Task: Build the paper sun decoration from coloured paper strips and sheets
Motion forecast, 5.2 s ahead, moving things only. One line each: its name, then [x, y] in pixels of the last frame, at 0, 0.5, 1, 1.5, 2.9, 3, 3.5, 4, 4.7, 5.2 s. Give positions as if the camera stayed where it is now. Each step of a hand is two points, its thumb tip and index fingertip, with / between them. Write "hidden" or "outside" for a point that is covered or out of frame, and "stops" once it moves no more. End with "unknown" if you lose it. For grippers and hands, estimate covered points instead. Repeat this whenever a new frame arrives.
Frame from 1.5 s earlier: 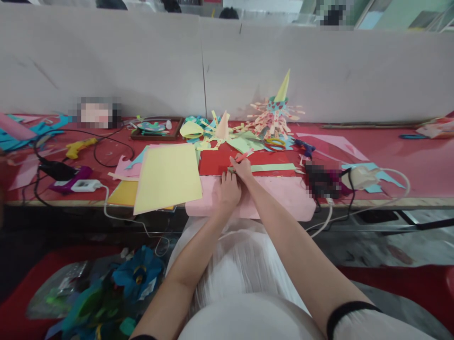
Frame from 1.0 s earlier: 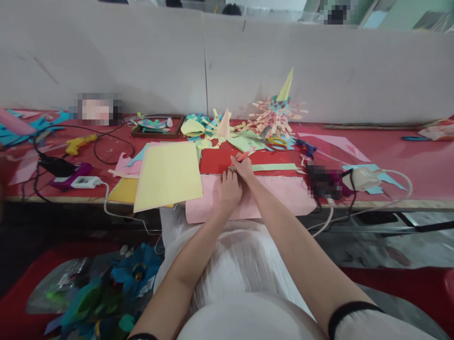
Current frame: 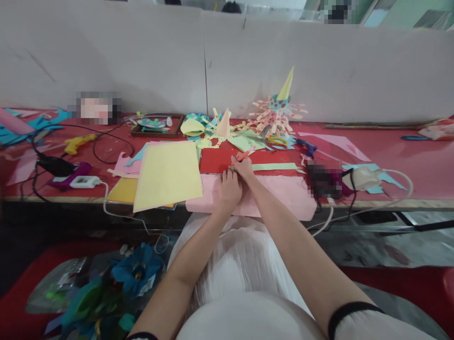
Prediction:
right hand: [232, 157]/[239, 162] [235, 157]/[240, 162] [235, 155]/[240, 161] [234, 155]/[240, 162] [242, 153]/[244, 159] [241, 153]/[243, 159] [238, 154]/[242, 161] stops

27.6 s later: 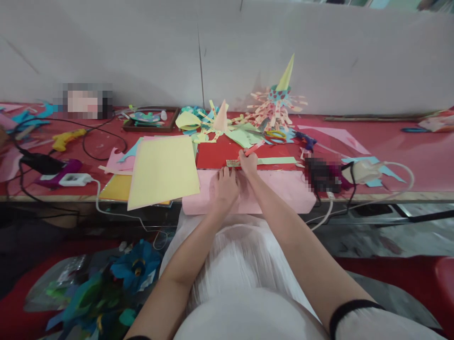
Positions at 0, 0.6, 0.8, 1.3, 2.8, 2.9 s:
right hand: [241, 150]/[243, 157] [239, 150]/[237, 158] [239, 150]/[238, 158] [232, 153]/[238, 161] [235, 152]/[239, 160] [236, 150]/[238, 158]

